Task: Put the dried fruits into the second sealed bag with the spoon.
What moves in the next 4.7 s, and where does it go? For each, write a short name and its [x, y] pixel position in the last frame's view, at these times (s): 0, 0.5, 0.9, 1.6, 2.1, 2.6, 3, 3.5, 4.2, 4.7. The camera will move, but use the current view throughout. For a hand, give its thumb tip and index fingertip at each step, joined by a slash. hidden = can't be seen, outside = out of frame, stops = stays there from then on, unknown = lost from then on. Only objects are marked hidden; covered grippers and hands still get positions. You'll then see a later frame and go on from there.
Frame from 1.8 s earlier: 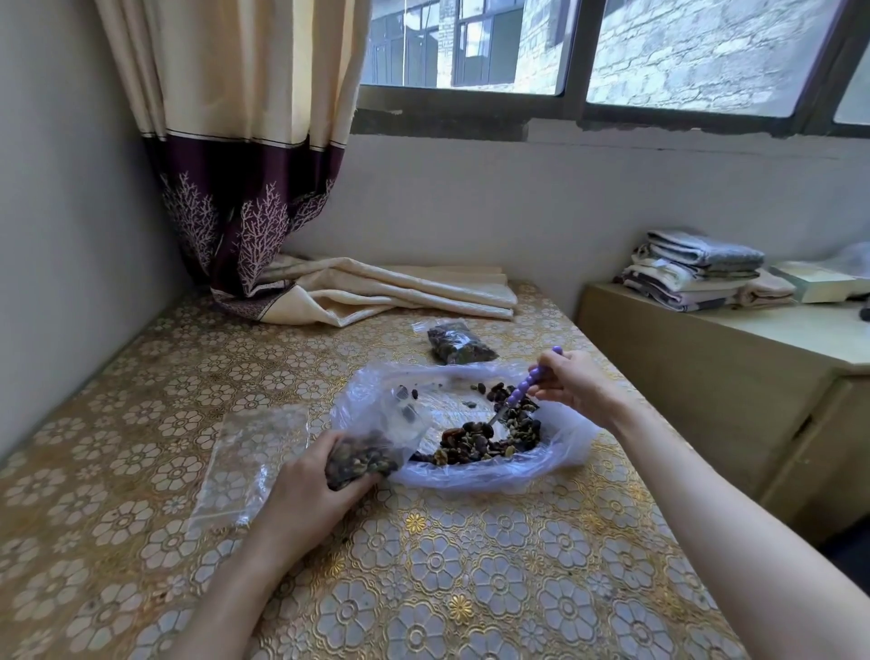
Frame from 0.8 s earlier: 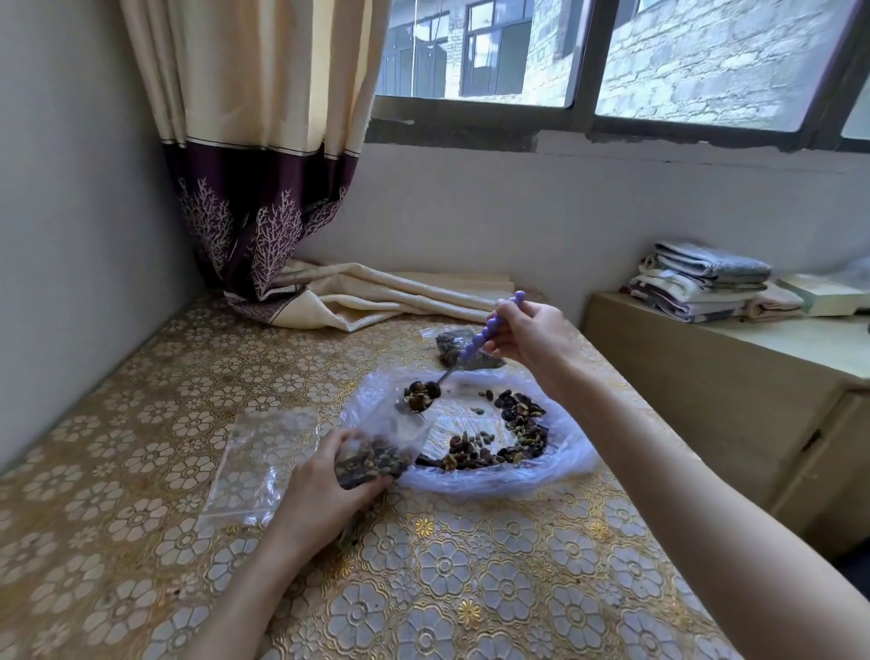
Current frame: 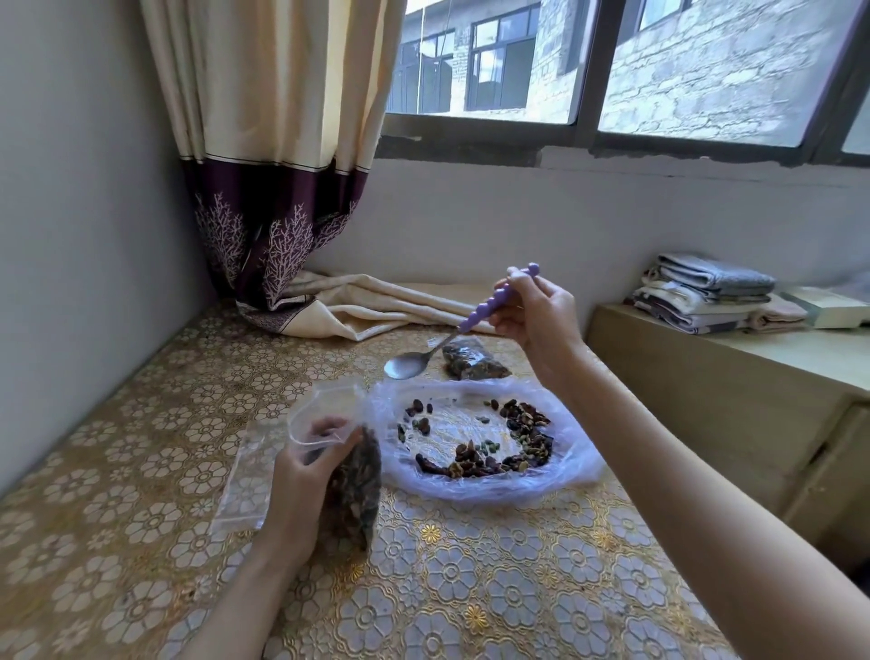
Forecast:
metal spoon with purple handle: [462, 329] [549, 390] [545, 409] [538, 416] [528, 370] [442, 369] [458, 355] [538, 383] [515, 427] [523, 419]
clear zip bag of dried fruit: [343, 474] [340, 477] [367, 466] [388, 460] [392, 460] [391, 459] [391, 460] [393, 458] stops
left hand: [362, 437]/[360, 422] [342, 425]/[339, 415] [395, 459]/[360, 420] [406, 501]/[362, 426] [398, 502]/[368, 414] [396, 498]/[371, 415] [398, 496]/[370, 413] stops
right hand: [506, 275]/[497, 294] [582, 352]/[571, 360] [572, 365]/[562, 375] [558, 387]/[550, 396] [562, 334]/[553, 350] [461, 305]/[457, 335] [483, 291]/[479, 320] [568, 335]/[560, 357] [534, 380]/[531, 402] [558, 376]/[549, 398]

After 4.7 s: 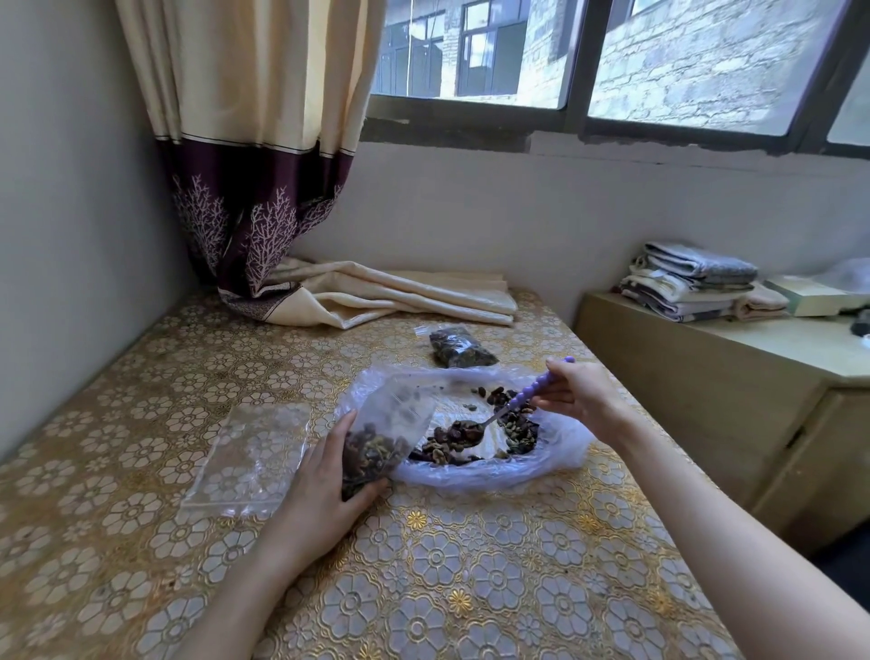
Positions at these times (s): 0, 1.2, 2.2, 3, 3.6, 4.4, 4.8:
metal spoon with purple handle: [510, 406] [436, 347] [491, 405] [508, 371] [435, 350] [526, 383] [527, 404]
clear zip bag of dried fruit: [381, 442] [377, 445] [380, 443] [379, 443] [378, 443] [368, 444] [337, 421]
left hand: [388, 478]/[351, 402] [388, 479]/[351, 401] [390, 480]/[351, 400] [389, 479]/[352, 400] [388, 479]/[351, 400] [385, 470]/[354, 400] [361, 439]/[325, 391]
right hand: [544, 363]/[535, 385] [458, 291]/[458, 315] [514, 363]/[509, 384] [544, 336]/[534, 356] [451, 291]/[450, 317] [548, 329]/[545, 353] [546, 348]/[544, 369]

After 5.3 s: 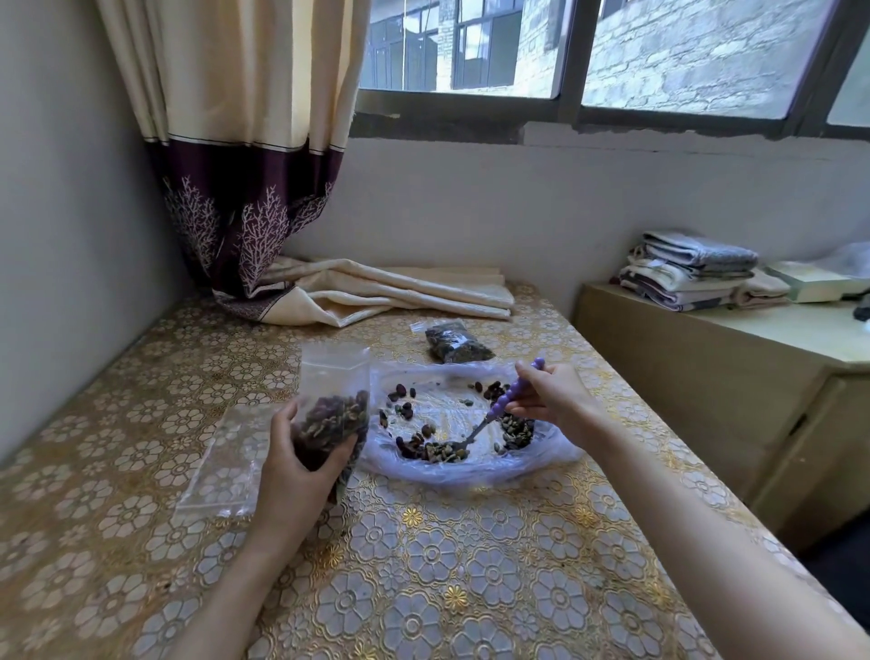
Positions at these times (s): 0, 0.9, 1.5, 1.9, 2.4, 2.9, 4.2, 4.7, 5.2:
metal spoon with purple handle: [492, 414] [477, 326] [405, 313] [492, 358] [489, 415] [476, 420] [423, 321] [493, 391] [472, 402]
clear zip bag of dried fruit: [330, 422] [346, 434] [339, 436] [327, 432] [326, 430] [328, 430] [336, 433] [329, 432] [328, 430]
left hand: [355, 440]/[315, 394] [370, 452]/[338, 401] [364, 448]/[333, 405] [356, 442]/[319, 403] [351, 441]/[315, 404] [355, 442]/[316, 401] [368, 449]/[326, 398] [359, 446]/[320, 398] [358, 445]/[318, 397]
right hand: [516, 364]/[510, 389] [517, 282]/[504, 305] [447, 261]/[435, 286] [527, 313]/[515, 333] [522, 366]/[509, 390] [518, 385]/[503, 407] [471, 271]/[457, 295] [527, 352]/[518, 371] [506, 366]/[498, 380]

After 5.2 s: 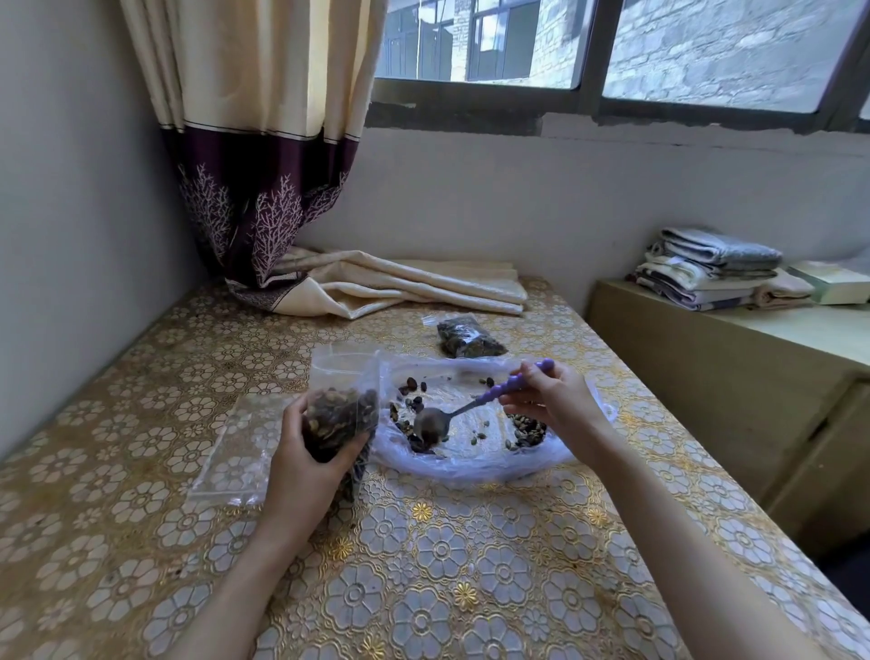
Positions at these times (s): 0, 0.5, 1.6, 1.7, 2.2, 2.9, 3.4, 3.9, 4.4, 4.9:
metal spoon with purple handle: [485, 397] [480, 419] [490, 386] [492, 362] [422, 337] [486, 377] [457, 402] [440, 402] [440, 406] [474, 344]
right hand: [521, 362]/[512, 376] [517, 377]/[506, 400] [535, 364]/[516, 381] [541, 342]/[518, 361] [470, 301]/[451, 322] [515, 350]/[505, 364] [492, 367]/[484, 389] [470, 382]/[458, 402] [481, 391]/[465, 408] [525, 327]/[504, 343]

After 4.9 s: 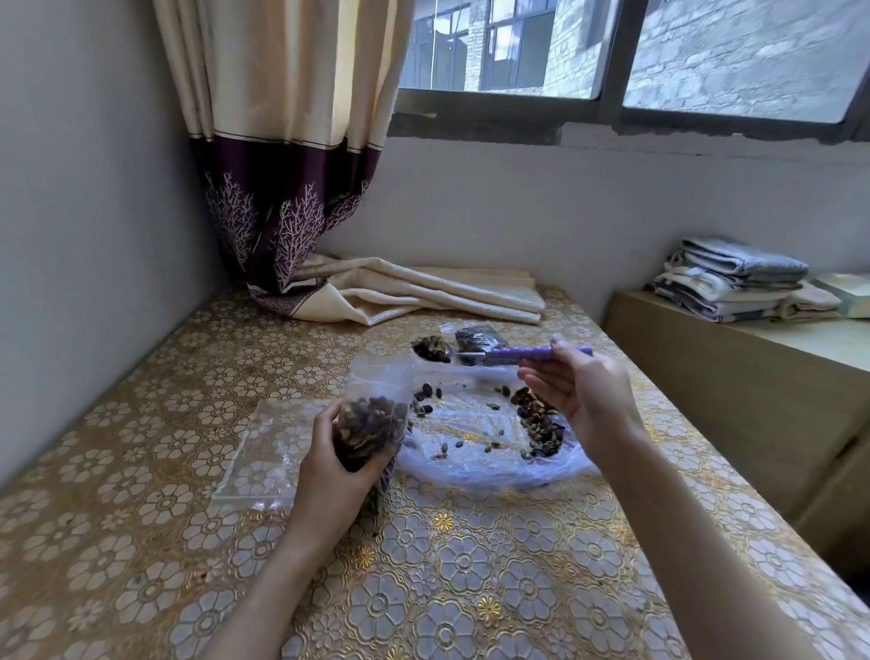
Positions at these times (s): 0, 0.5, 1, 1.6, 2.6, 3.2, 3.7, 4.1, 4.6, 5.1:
metal spoon with purple handle: [498, 354] [448, 353] [544, 384] [604, 449] [593, 432] [506, 395] [568, 385] [596, 446] [605, 436] [607, 433]
clear zip bag of dried fruit: [371, 433] [370, 432] [368, 431] [367, 435] [420, 449] [411, 448] [393, 448] stops
left hand: [400, 448]/[359, 396] [401, 447]/[361, 402] [399, 450]/[360, 401] [393, 450]/[355, 402] [447, 480]/[412, 422] [445, 476]/[407, 418] [430, 463]/[399, 422] [430, 470]/[389, 408] [429, 465]/[393, 409] [433, 468]/[400, 414]
right hand: [550, 338]/[529, 353] [493, 343]/[482, 338] [588, 357]/[575, 375] [660, 424]/[639, 446] [640, 429]/[624, 434] [549, 388]/[537, 382] [627, 377]/[605, 384] [649, 428]/[624, 448] [642, 428]/[632, 435] [643, 427]/[628, 435]

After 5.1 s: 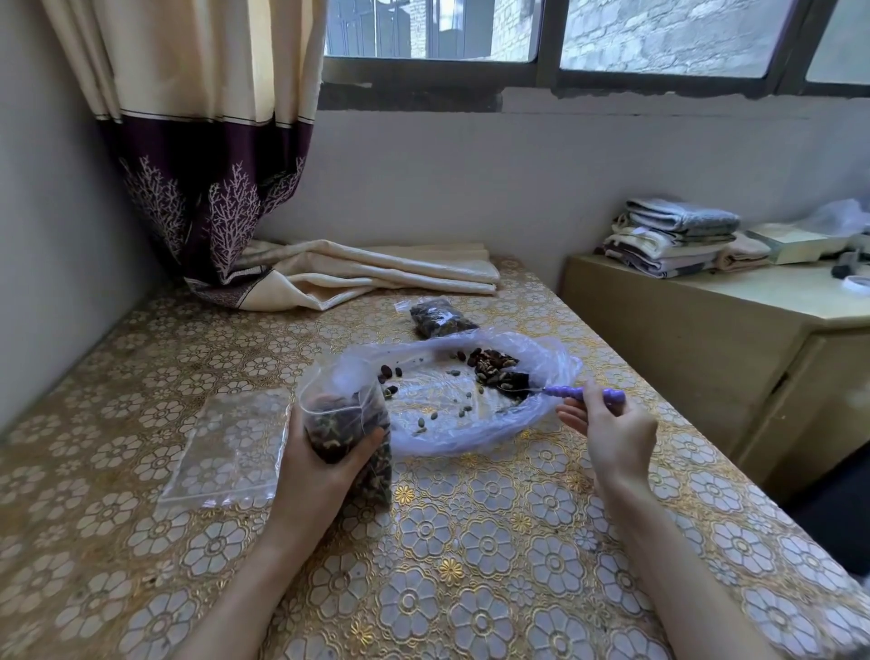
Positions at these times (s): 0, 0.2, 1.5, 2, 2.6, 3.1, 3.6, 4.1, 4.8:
metal spoon with purple handle: [557, 391] [552, 393] [433, 361] [527, 365] [531, 373] [527, 377] [506, 358] [438, 346] [510, 341]
right hand: [590, 381]/[578, 390] [581, 389]/[575, 389] [480, 362]/[460, 352] [572, 350]/[553, 363] [564, 362]/[546, 377] [556, 371]/[541, 384] [547, 347]/[528, 359] [486, 329]/[464, 333] [559, 322]/[537, 335]

